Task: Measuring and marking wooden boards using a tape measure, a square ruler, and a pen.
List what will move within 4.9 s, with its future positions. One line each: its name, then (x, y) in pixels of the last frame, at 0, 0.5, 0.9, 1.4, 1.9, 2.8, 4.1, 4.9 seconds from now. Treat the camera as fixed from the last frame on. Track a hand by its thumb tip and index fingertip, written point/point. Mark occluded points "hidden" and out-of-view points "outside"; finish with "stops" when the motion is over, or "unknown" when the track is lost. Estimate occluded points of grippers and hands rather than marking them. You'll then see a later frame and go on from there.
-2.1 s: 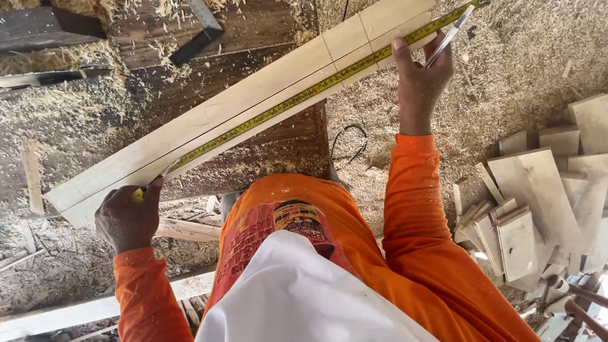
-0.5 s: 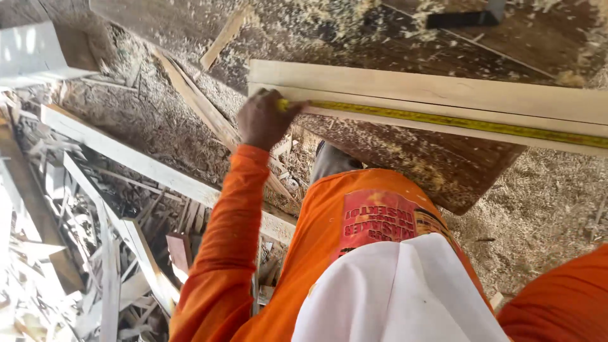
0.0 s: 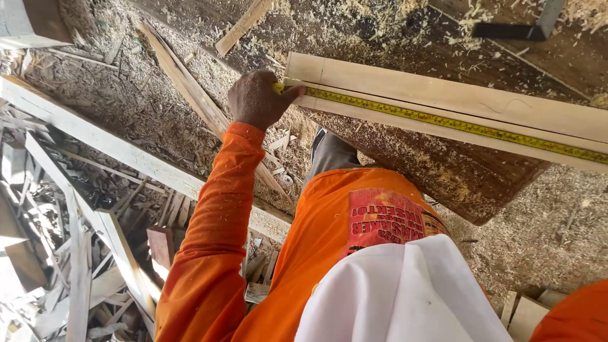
yellow tape measure: (278, 88) (300, 100) (395, 61) outside stops
clear white ballpoint pen: hidden hidden (547, 179) outside outside outside outside outside
metal try square with black handle: (537, 25) (537, 25) (537, 25) (537, 25) (537, 25) outside outside outside
wooden board with dark knot and crack: (456, 98) (456, 98) (456, 98) (456, 98) (511, 139) hidden (461, 108) (461, 108)
wooden board with thin crack: (451, 123) (451, 123) (451, 123) (451, 123) (491, 177) (482, 157) (500, 128) (500, 128)
left hand: (304, 89)/(277, 93) (336, 110)/(307, 102) (467, 78)/(431, 62) (504, 174)/(561, 88) (441, 175)/(469, 117) (520, 85)/(530, 61) (572, 119)/(580, 107) (599, 151)/outside

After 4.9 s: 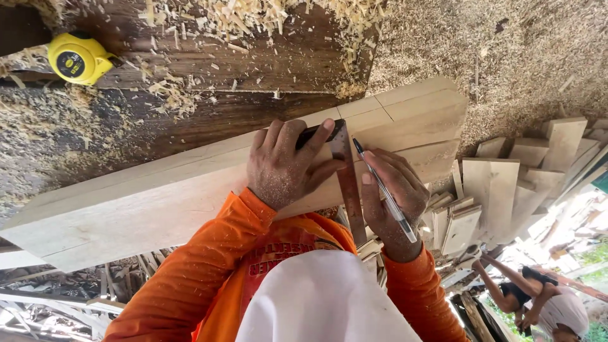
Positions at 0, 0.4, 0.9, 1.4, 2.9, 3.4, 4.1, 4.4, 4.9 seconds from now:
clear white ballpoint pen: (385, 190) (384, 190) (382, 214) (422, 236) (442, 244) (300, 281) (175, 232) (151, 236) (165, 222)
metal try square with black handle: (347, 171) (345, 172) (346, 167) (365, 166) (378, 164) (175, 202) (174, 212) (169, 242) (166, 242)
left hand: (345, 164)/(331, 120) (344, 165)/(329, 122) (345, 165)/(330, 120) (364, 160)/(352, 111) (376, 162)/(362, 119) outside (95, 281)/(64, 259) (150, 256)/(101, 240) (152, 239)/(113, 220)
right hand: (369, 171)/(369, 153) (365, 170)/(364, 154) (365, 191)/(365, 175) (406, 213)/(402, 203) (417, 220)/(406, 211) (267, 269)/(261, 238) (167, 231)/(160, 222) (142, 226)/(140, 224) (157, 215)/(154, 211)

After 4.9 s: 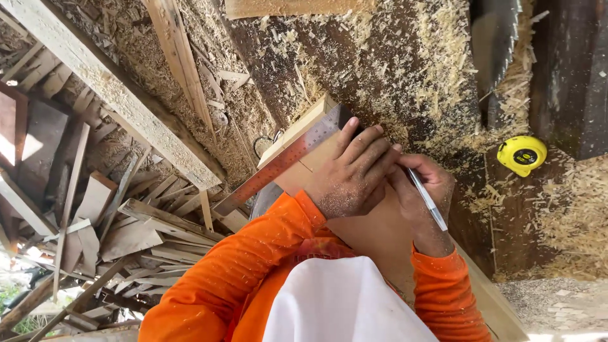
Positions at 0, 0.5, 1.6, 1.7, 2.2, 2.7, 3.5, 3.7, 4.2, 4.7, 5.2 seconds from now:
clear white ballpoint pen: (426, 197) (426, 199) (332, 126) (386, 95) (459, 181) (455, 166) (454, 169) (453, 170) (467, 169) (314, 165) (551, 116)
metal try square with black handle: (290, 154) (293, 149) (289, 163) (295, 154) (319, 170) (316, 150) (321, 141) (320, 142) (318, 143) (296, 177) (333, 150)
left hand: (378, 183)/(394, 146) (380, 183)/(398, 148) (384, 155)/(383, 136) (385, 181)/(396, 158) (403, 190)/(415, 163) (406, 166)/(416, 138) (402, 167)/(418, 136) (402, 168)/(418, 138) (399, 171)/(416, 141) (422, 172)/(427, 159) (427, 183)/(435, 158)
right hand: (389, 167)/(391, 162) (392, 167)/(394, 161) (292, 138)/(299, 138) (343, 93)/(352, 97) (434, 152)/(423, 148) (418, 155)/(419, 142) (418, 155)/(420, 146) (418, 157)/(420, 148) (428, 148)/(425, 141) (289, 177)/(295, 170) (503, 101)/(500, 107)

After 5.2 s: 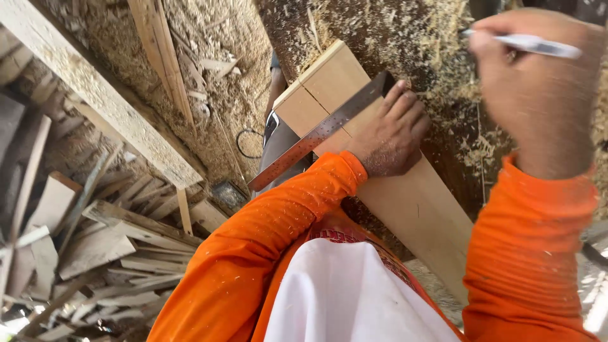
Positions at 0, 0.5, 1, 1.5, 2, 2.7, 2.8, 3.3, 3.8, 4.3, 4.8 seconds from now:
clear white ballpoint pen: (524, 43) (548, 238) (544, 225) (580, 276) (512, 258) (516, 290) (516, 284) (463, 225) (469, 217) stops
metal try square with black handle: (328, 126) (106, 81) (113, 59) outside (230, 38) outside outside (524, 180) (540, 179) (533, 181) (533, 181)
wooden board with dark knot and crack: hidden hidden hidden (471, 136) (446, 124) (465, 129) stops
wooden board with thin crack: (404, 190) (422, 132) (433, 130) (573, 248) (573, 248) (573, 248) (573, 248) hidden hidden hidden hidden
left hand: (421, 144)/(425, 118) outside outside outside outside (597, 338)/outside (522, 301)/(542, 299) (458, 230)/(509, 216) (475, 205)/(529, 191) stops
right hand: (479, 39)/(478, 46) (550, 223)/(548, 219) (552, 213)/(546, 212) outside/(591, 260) (530, 244)/(521, 247) (537, 275)/(514, 256) (530, 283)/(517, 258) (474, 213)/(470, 208) (485, 207)/(478, 201) stops

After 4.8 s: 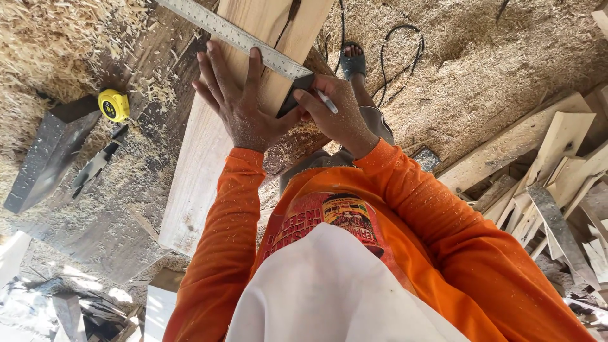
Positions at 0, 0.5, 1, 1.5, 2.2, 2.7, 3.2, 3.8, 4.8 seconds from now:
clear white ballpoint pen: (326, 101) (381, 75) (235, 45) (342, 121) (207, 198) (188, 280) (210, 257) (163, 228) outside
metal try square with black handle: (245, 42) (242, 48) (241, 62) (237, 70) (211, 181) (213, 210) (215, 218) (224, 225) (194, 250)
wooden board with dark knot and crack: (231, 100) (231, 100) (231, 100) (231, 100) (231, 100) (231, 100) (231, 100) (231, 100) (255, 157)
left hand: (308, 104)/(255, 49) (303, 110)/(248, 54) (292, 122)/(246, 67) (286, 128)/(249, 84) (256, 222)/(256, 216) (260, 228)/(260, 222) (261, 235)/(264, 231) (259, 243)/(261, 238) (199, 238)/(214, 242)
right hand: (297, 93)/(294, 94) (379, 57)/(353, 53) (212, 44)/(207, 37) (321, 126)/(317, 120) (201, 204)/(203, 190) (194, 279)/(194, 271) (222, 262)/(224, 258) (176, 230)/(177, 228) outside

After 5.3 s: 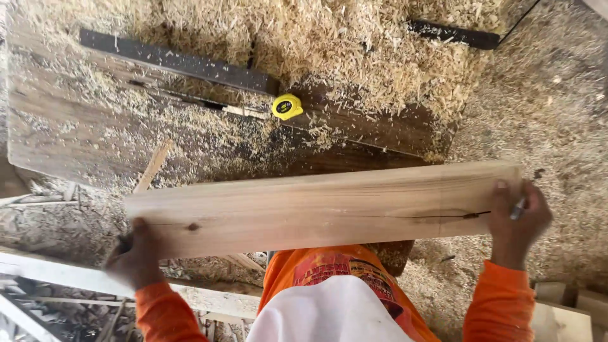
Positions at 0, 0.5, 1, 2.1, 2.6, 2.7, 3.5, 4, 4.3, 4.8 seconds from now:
yellow tape measure: (286, 106) (286, 106) (286, 106) (286, 106) (286, 106) (286, 106) (286, 106) (286, 106) (147, 187) (187, 201)
clear white ballpoint pen: (518, 209) (552, 102) (550, 95) hidden hidden hidden hidden hidden hidden hidden
metal try square with black handle: (123, 244) (156, 141) (193, 22) (248, 145) (220, 138) (218, 142) (172, 246) stops
wooden board with dark knot and crack: (328, 209) (370, 41) (379, 37) (410, 140) (410, 140) (410, 140) (216, 139) (224, 98) (201, 118) (201, 118)
left hand: (136, 219)/(140, 232) outside outside/(214, 17) (290, 188)/(278, 180) (263, 177)/(252, 174) (258, 182)/(246, 178) (246, 225)/(216, 237) (178, 192)/(160, 205) (157, 172)/(137, 180) (153, 207)/(145, 217)
right hand: (503, 189)/(513, 183) (536, 85)/(544, 80) (532, 74)/(544, 76) outside unknown

